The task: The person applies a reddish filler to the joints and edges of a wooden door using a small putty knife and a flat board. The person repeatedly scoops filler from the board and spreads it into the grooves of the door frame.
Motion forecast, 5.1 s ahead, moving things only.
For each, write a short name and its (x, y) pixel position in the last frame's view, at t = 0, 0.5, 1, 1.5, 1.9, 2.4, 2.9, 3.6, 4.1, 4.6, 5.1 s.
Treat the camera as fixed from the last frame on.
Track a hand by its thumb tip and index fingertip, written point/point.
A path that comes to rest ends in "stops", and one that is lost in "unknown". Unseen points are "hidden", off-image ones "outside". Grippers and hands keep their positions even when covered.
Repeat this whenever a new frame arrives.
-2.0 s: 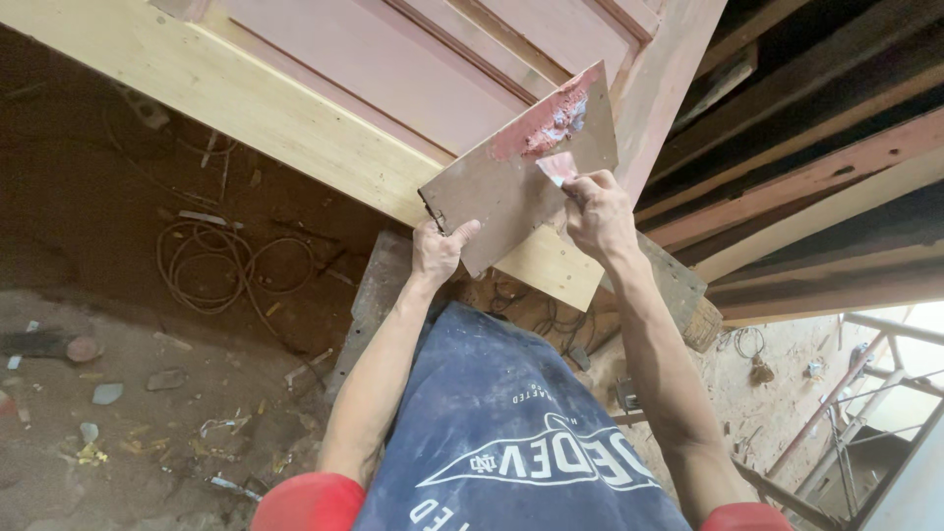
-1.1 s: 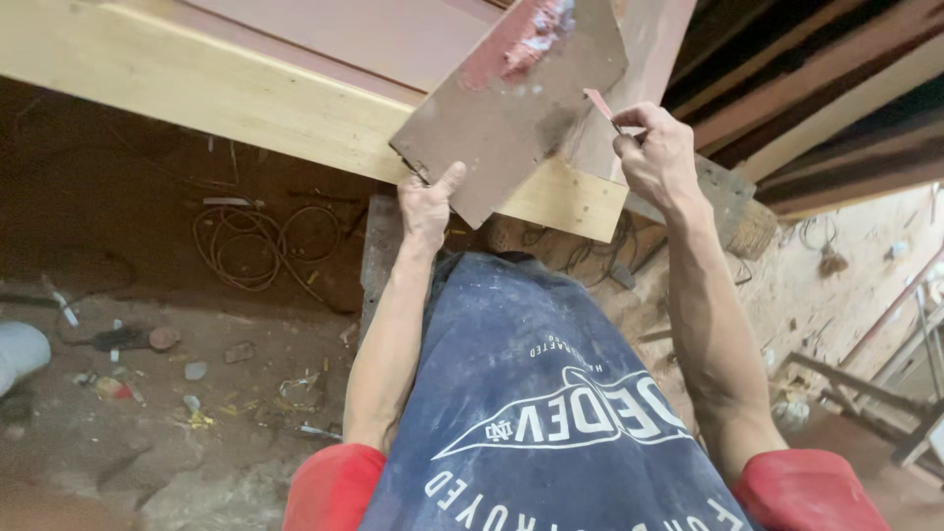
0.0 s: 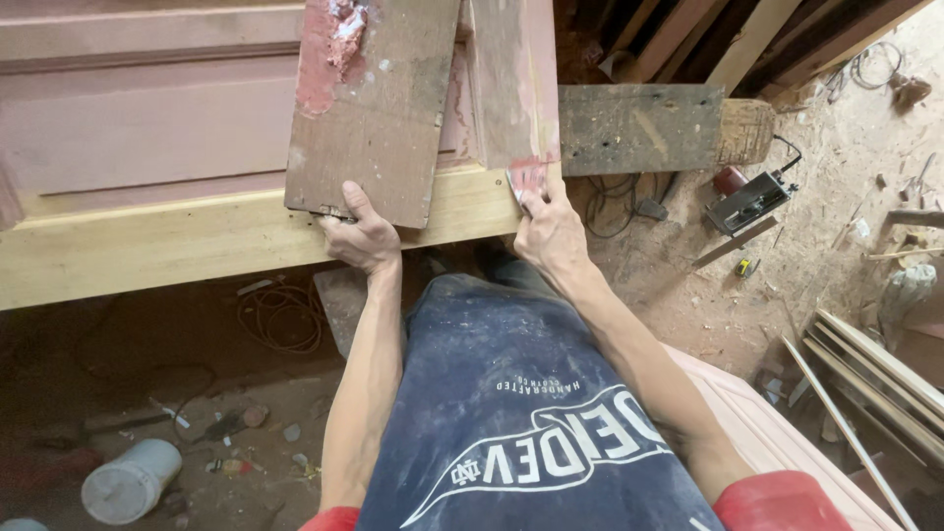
flat brown board with filler: (375, 91) (373, 88) (374, 89) (373, 79) (372, 78) (359, 71) (363, 62) (383, 82) (378, 90) (379, 105) (378, 104)
small putty knife: (529, 193) (552, 187) (525, 187) (509, 178) (503, 143) (367, 65) (384, 15) (529, 183) (527, 193) (516, 198) (546, 193)
left hand: (350, 180)/(341, 198) (352, 179)/(341, 195) (356, 181)/(342, 194) (357, 179)/(337, 187) (364, 177)/(341, 190) (371, 175)/(350, 193) stops
right hand: (535, 210)/(528, 191) (554, 207)/(552, 186) (525, 211)/(523, 192) (535, 215)/(514, 183) (522, 161)/(500, 141) (407, 88)/(371, 70) (428, 35)/(389, 21) (536, 203)/(529, 176) (531, 208)/(524, 192) (523, 215)/(518, 194) (548, 212)/(545, 190)

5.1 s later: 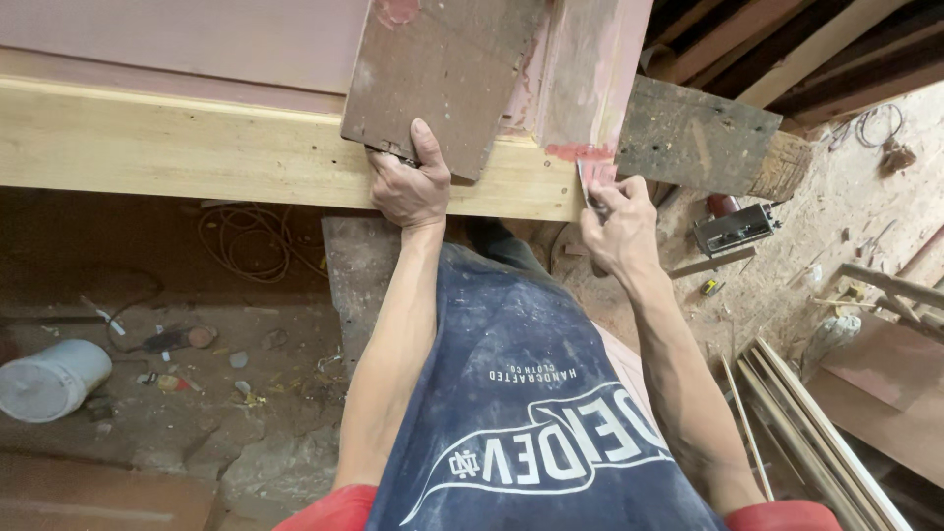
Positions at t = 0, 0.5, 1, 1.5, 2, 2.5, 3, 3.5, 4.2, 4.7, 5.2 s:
flat brown board with filler: (444, 41) (450, 30) (456, 15) (456, 18) outside outside (452, 14) (453, 13) (454, 12) (458, 1) outside
small putty knife: (596, 187) (602, 166) (596, 190) (585, 183) outside outside (582, 175) (576, 185) (567, 192) (561, 161) (653, 151)
right hand: (593, 207)/(595, 184) (612, 212)/(599, 174) (598, 211)/(591, 185) (588, 205)/(581, 184) outside outside (579, 202)/(586, 172) (575, 200)/(572, 174) (575, 204)/(569, 181) (579, 204)/(568, 169) (668, 185)/(653, 151)

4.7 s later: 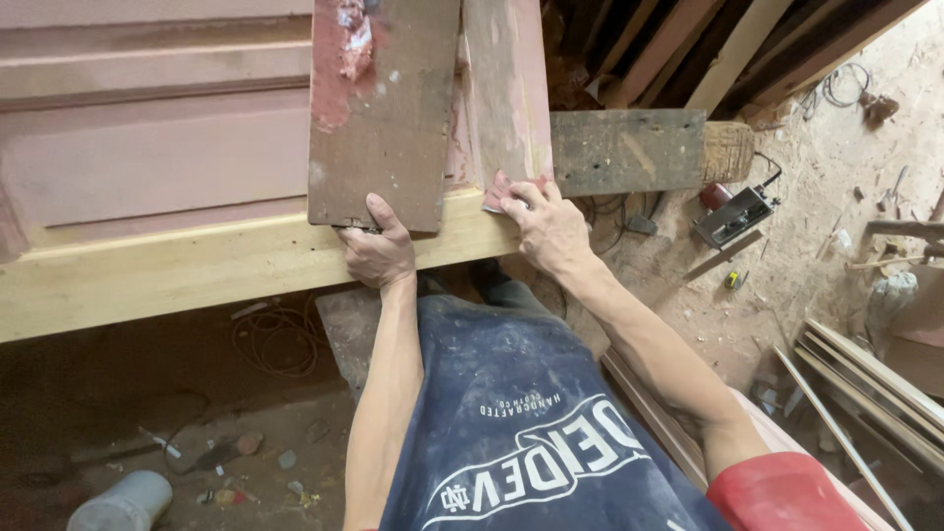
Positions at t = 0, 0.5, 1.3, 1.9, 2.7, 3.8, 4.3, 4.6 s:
flat brown board with filler: (383, 97) (381, 83) (440, 113) (424, 100) outside outside outside outside
small putty knife: (504, 198) (578, 169) (528, 109) (479, 111) outside outside outside outside
left hand: (376, 194)/(353, 218) (374, 191)/(350, 213) (487, 217)/(458, 223) (464, 214)/(439, 220) (348, 74)/(340, 85) (337, 76)/(329, 103) (316, 97)/(320, 124) (315, 93)/(315, 121)
right hand: (532, 230)/(512, 203) (600, 194)/(579, 169) (545, 129)/(525, 105) (497, 124)/(477, 111) outside outside outside outside

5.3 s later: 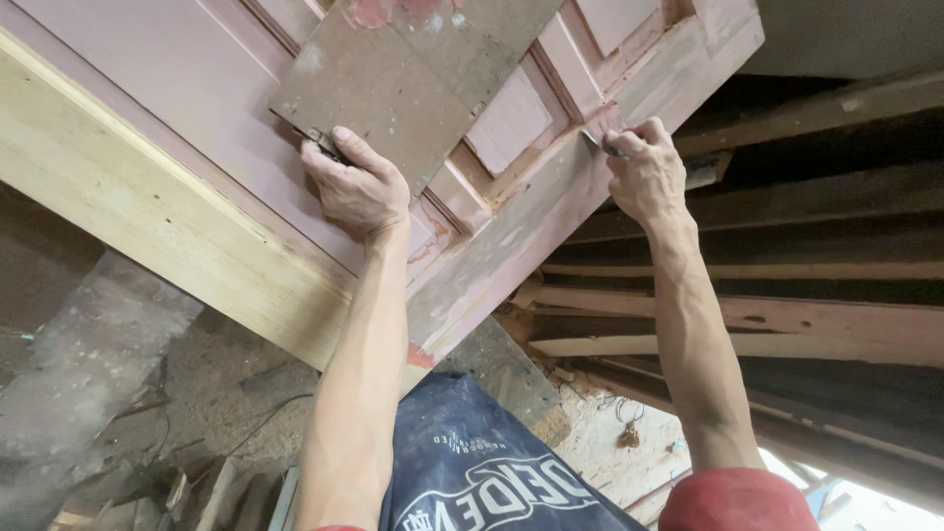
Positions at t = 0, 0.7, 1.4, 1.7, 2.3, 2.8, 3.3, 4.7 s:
flat brown board with filler: (417, 41) (421, 42) (433, 32) (439, 28) (436, 27) (433, 13) (425, 6) (440, 32)
small putty knife: (605, 137) (603, 124) (617, 114) (612, 139) (610, 123) (515, 1) outside (611, 136)
right hand: (614, 155)/(610, 130) (616, 155)/(609, 130) (622, 139)/(620, 115) (612, 156)/(610, 137) (613, 149)/(606, 128) (528, 47)/(511, 12) (526, 31)/outside (610, 152)/(611, 126)

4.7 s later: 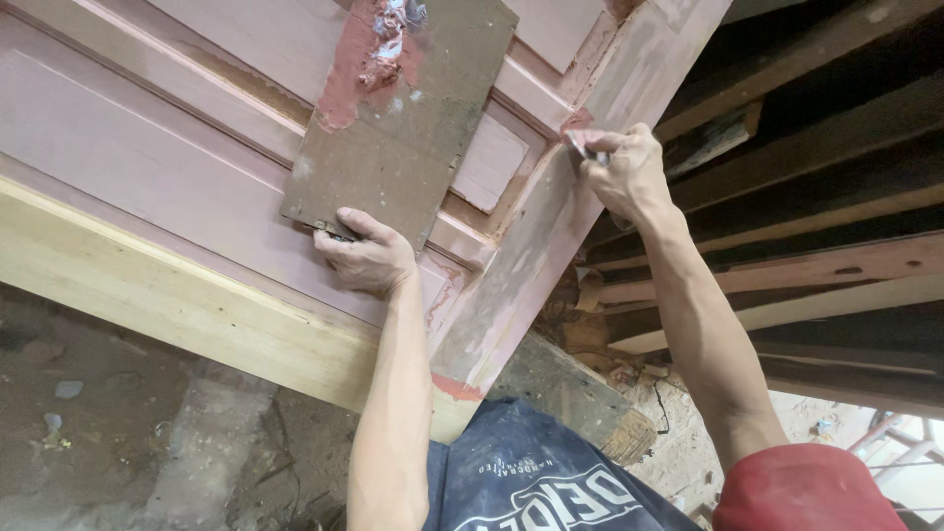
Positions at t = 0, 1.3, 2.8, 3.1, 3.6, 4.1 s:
flat brown board with filler: (401, 115) (405, 104) (401, 103) (403, 105) (392, 98) (389, 92)
small putty knife: (588, 148) (586, 135) (577, 161) (577, 145) (423, 66) (429, 59)
right hand: (591, 163)/(586, 138) (606, 165)/(589, 147) (588, 174)/(573, 152) (575, 164)/(571, 141) (436, 97)/(424, 69) (459, 94)/(432, 71)

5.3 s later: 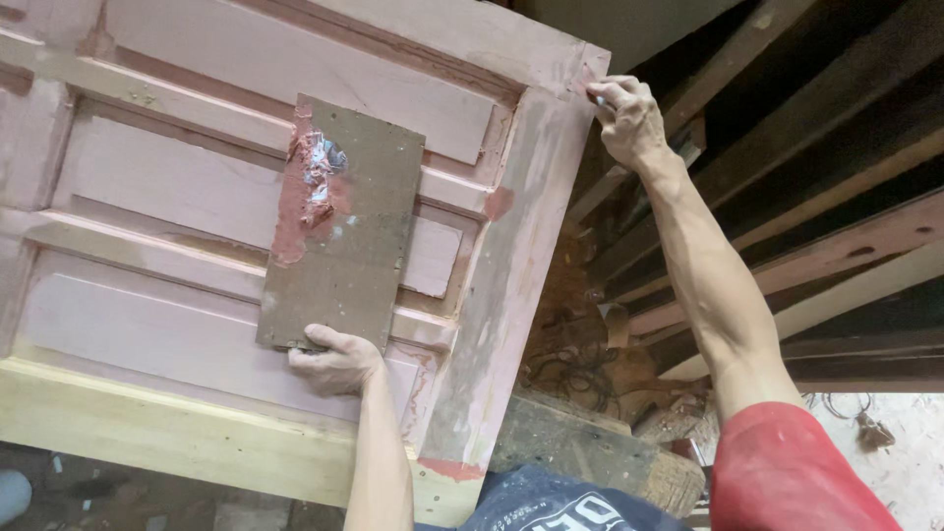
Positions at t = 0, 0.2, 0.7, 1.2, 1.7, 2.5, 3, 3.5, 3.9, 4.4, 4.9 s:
small putty knife: (594, 91) (584, 81) (577, 68) (571, 103) (542, 103) (598, 77) (597, 56) (582, 110) (559, 112) (540, 117) (559, 95)
right hand: (600, 108)/(592, 87) (592, 104)/(581, 87) (587, 79)/(581, 71) (572, 116)/(566, 106) (544, 114)/(540, 108) (610, 92)/(602, 83) (603, 63)/(595, 53) (592, 117)/(582, 109) (557, 129)/(557, 115) (547, 128)/(539, 112) (591, 112)/(558, 101)

